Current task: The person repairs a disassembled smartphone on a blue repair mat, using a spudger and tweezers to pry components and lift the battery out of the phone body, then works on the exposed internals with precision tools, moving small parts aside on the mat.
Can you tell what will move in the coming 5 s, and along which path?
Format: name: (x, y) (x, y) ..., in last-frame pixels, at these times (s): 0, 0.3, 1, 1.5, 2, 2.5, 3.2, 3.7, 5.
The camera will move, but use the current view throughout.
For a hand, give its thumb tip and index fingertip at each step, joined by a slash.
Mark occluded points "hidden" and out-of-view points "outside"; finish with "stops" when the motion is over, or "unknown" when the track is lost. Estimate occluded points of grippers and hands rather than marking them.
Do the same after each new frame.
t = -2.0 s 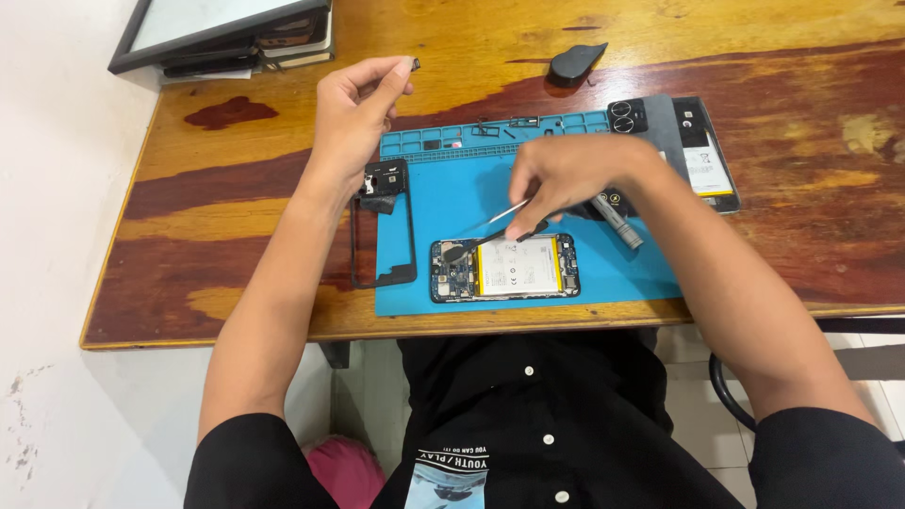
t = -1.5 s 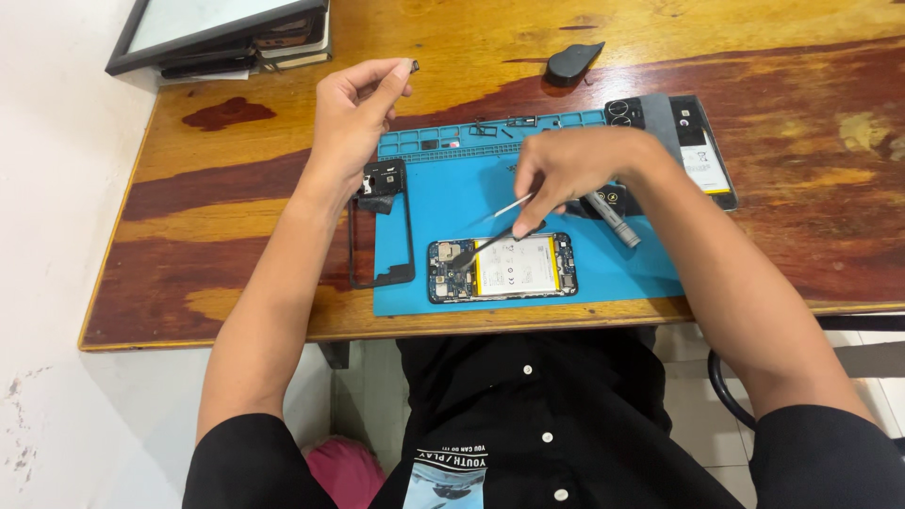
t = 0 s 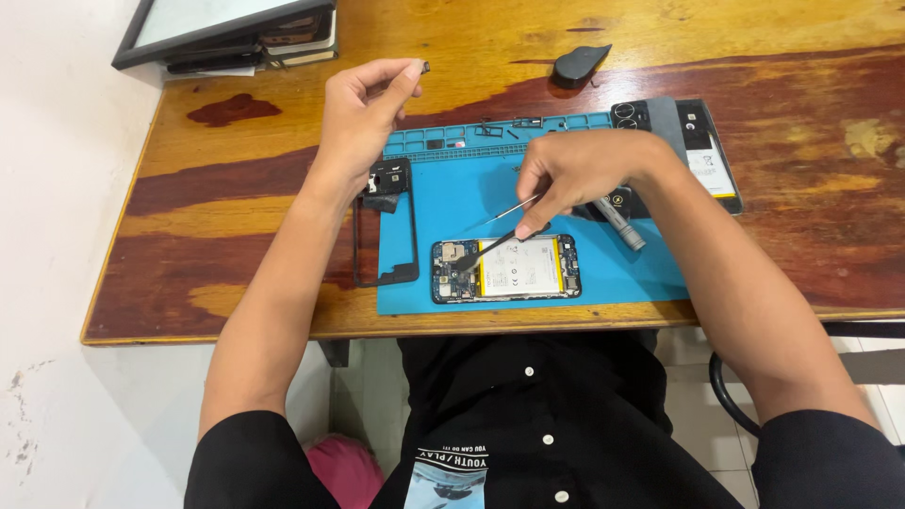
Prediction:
black cleaning brush: (515, 235) (514, 250) (494, 258) (578, 158) (587, 173) (613, 215) (599, 192) (591, 203) (592, 205)
thin metal pry tool: (520, 205) (521, 222) (504, 231) (598, 138) (583, 148) (596, 182) (597, 150) (581, 174) (583, 172)
left hand: (432, 53)/(439, 50) (433, 50)/(439, 45) (438, 57)/(443, 52) (452, 98)/(455, 90) (463, 129)/(464, 121) (467, 138)/(469, 128) (477, 141)/(479, 132) (476, 142)/(478, 134) (477, 154)/(481, 142)
right hand: (521, 239)/(555, 230) (525, 258)/(566, 233) (501, 262)/(537, 250) (594, 163)/(624, 167) (583, 164)/(614, 179) (608, 204)/(628, 202) (600, 163)/(617, 154) (576, 202)/(591, 172) (579, 196)/(601, 174)

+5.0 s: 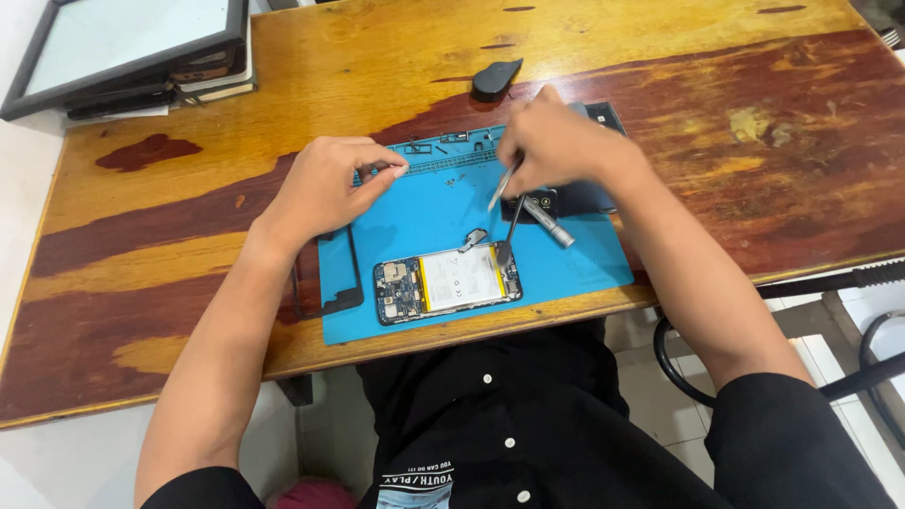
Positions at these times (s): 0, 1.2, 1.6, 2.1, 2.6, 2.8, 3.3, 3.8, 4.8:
black cleaning brush: (519, 209) (524, 203) (519, 211) (498, 166) (501, 210) (514, 224) (512, 234) (511, 236) (515, 222)
thin metal pry tool: (506, 180) (513, 171) (506, 182) (491, 135) (489, 175) (501, 188) (493, 204) (492, 203) (497, 188)
right hand: (506, 202)/(523, 180) (519, 185)/(537, 169) (513, 200)/(524, 181) (488, 144)/(520, 130) (487, 189)/(507, 180) (507, 209)/(526, 196) (501, 218)/(511, 203) (500, 215)/(506, 203) (511, 196)/(515, 183)

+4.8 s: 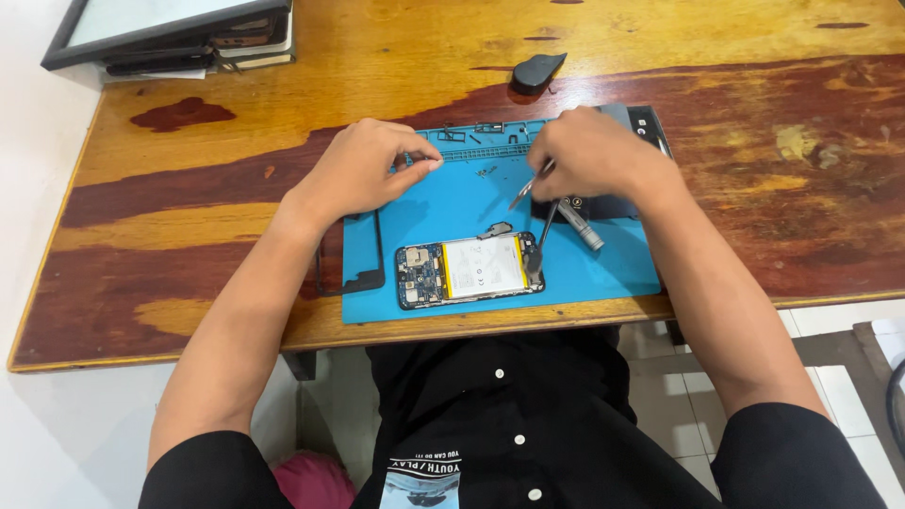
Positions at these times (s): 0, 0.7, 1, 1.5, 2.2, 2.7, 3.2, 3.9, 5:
black cleaning brush: (549, 219) (529, 158) (491, 179) (487, 197) stops
thin metal pry tool: (532, 182) (536, 116) (488, 142) (476, 158) (469, 190) (483, 160) hidden hidden (428, 284)
small black phone camera module: hidden hidden hidden (432, 171) (437, 170) (438, 173) (431, 190) (402, 275) (401, 277)
left hand: (437, 167)/(437, 162) (436, 166)/(435, 163) (425, 156)/(424, 153) (429, 171)/(433, 164) (440, 168)/(447, 162) (433, 180)/(441, 166) (408, 107)/(430, 116) (356, 77)/(422, 117) (365, 82)/(420, 122)
right hand: (545, 193)/(551, 180) (535, 127)/(564, 122) (496, 152)/(521, 152) (487, 167)/(499, 164) (437, 202)/(447, 167) (445, 178)/(443, 177) (444, 205)/(441, 196) (417, 285)/(405, 269) (428, 293)/(414, 278)

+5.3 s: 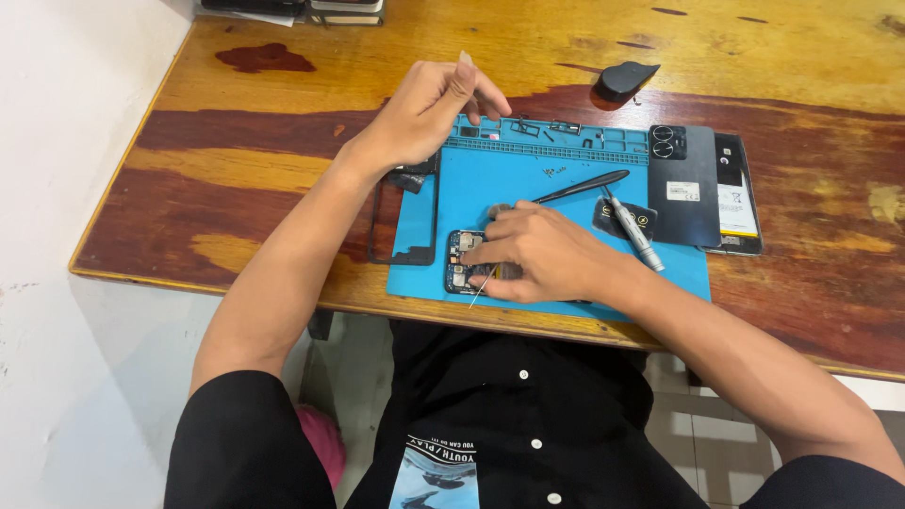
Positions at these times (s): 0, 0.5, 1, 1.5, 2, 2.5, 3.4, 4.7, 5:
black cleaning brush: (564, 192) (564, 192) (564, 192) (564, 192) (564, 192) (564, 192) (551, 196) (519, 232) (518, 235)
thin metal pry tool: (486, 280) (472, 305) (470, 309) (471, 298) (478, 296) (485, 286) (573, 172) (544, 219) (546, 217)
left hand: (480, 59)/(514, 108) (485, 60)/(513, 110) (490, 69)/(518, 114) (494, 78)/(509, 118) (501, 103)/(495, 127) (504, 103)/(497, 125) (497, 107)/(487, 123) (504, 111)/(495, 131) (505, 112)/(496, 132)
right hand: (479, 289)/(466, 263) (454, 315)/(470, 265) (452, 316)/(482, 277) (455, 305)/(477, 267) (464, 311)/(463, 266) (471, 310)/(462, 265) (563, 205)/(563, 173) (558, 218)/(551, 213) (563, 216)/(556, 212)

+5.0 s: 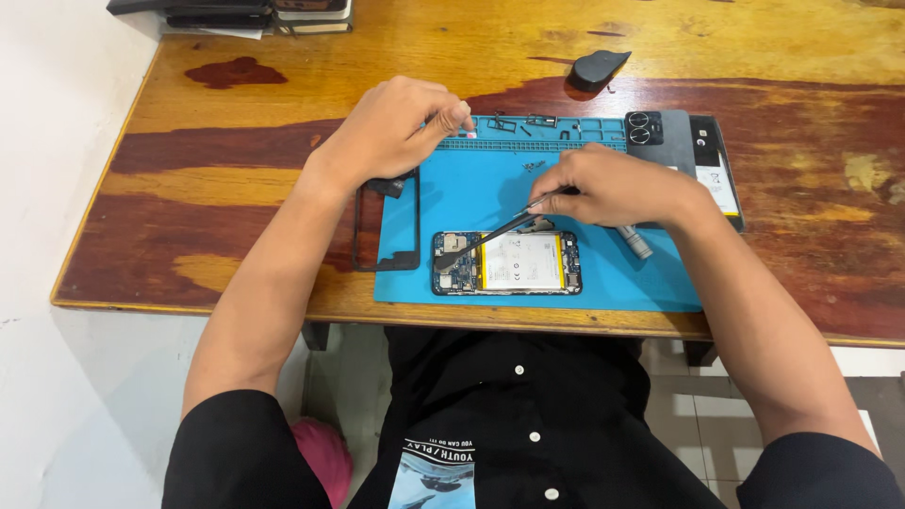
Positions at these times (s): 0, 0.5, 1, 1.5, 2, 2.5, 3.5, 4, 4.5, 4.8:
black cleaning brush: (499, 232) (524, 212) (515, 234) (527, 222) (529, 235) (519, 239) (520, 246) (519, 248) (511, 226) (598, 198)
thin metal pry tool: (526, 212) (561, 182) (542, 208) (542, 208) (542, 209) (542, 209) (543, 220) (544, 219) (538, 202) (618, 149)
right hand: (543, 210)/(536, 206) (551, 197)/(542, 198) (547, 210)/(542, 213) (556, 198)/(558, 204) (554, 202)/(565, 209) (538, 209)/(546, 213) (543, 217)/(540, 221) (544, 219)/(546, 222) (545, 210)/(548, 214) (611, 186)/(630, 182)

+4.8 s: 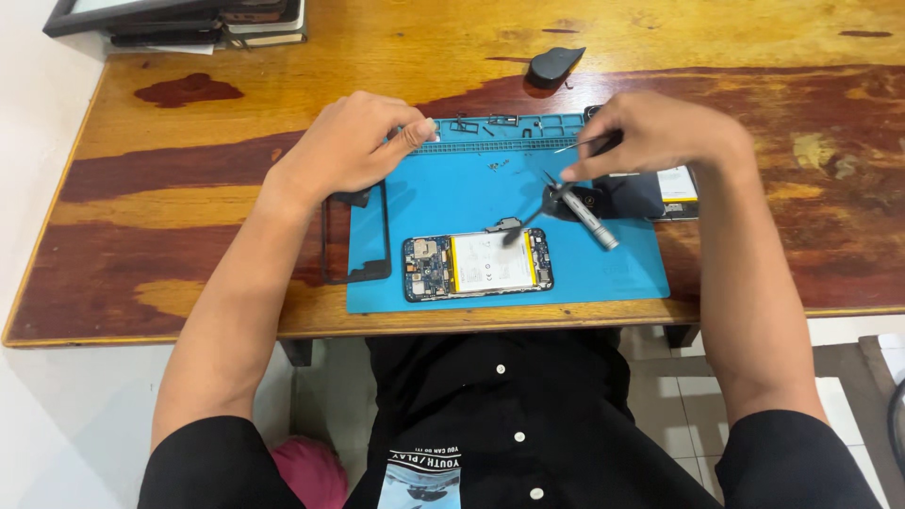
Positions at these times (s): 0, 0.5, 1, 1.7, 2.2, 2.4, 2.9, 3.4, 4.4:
black cleaning brush: (553, 197) (587, 207) (592, 223) (586, 199) (565, 149) (503, 158) (451, 196) stops
thin metal pry tool: (577, 144) (604, 136) (594, 154) (613, 125) (612, 108) (561, 118) (521, 149) (468, 213) (465, 213)
left hand: (436, 130)/(426, 137) (438, 132)/(427, 137) (440, 132)/(431, 137) (440, 133)/(429, 136) (438, 132)/(425, 137) (435, 132)/(423, 136) (442, 151)/(429, 143) (444, 154)/(430, 143) (412, 245)/(428, 132)
right hand: (573, 181)/(591, 176) (592, 183)/(611, 175) (592, 203)/(611, 196) (594, 176)/(611, 166) (594, 134)/(630, 136) (542, 134)/(566, 143) (505, 169)/(512, 145) (462, 237)/(465, 223) (460, 227)/(458, 227)

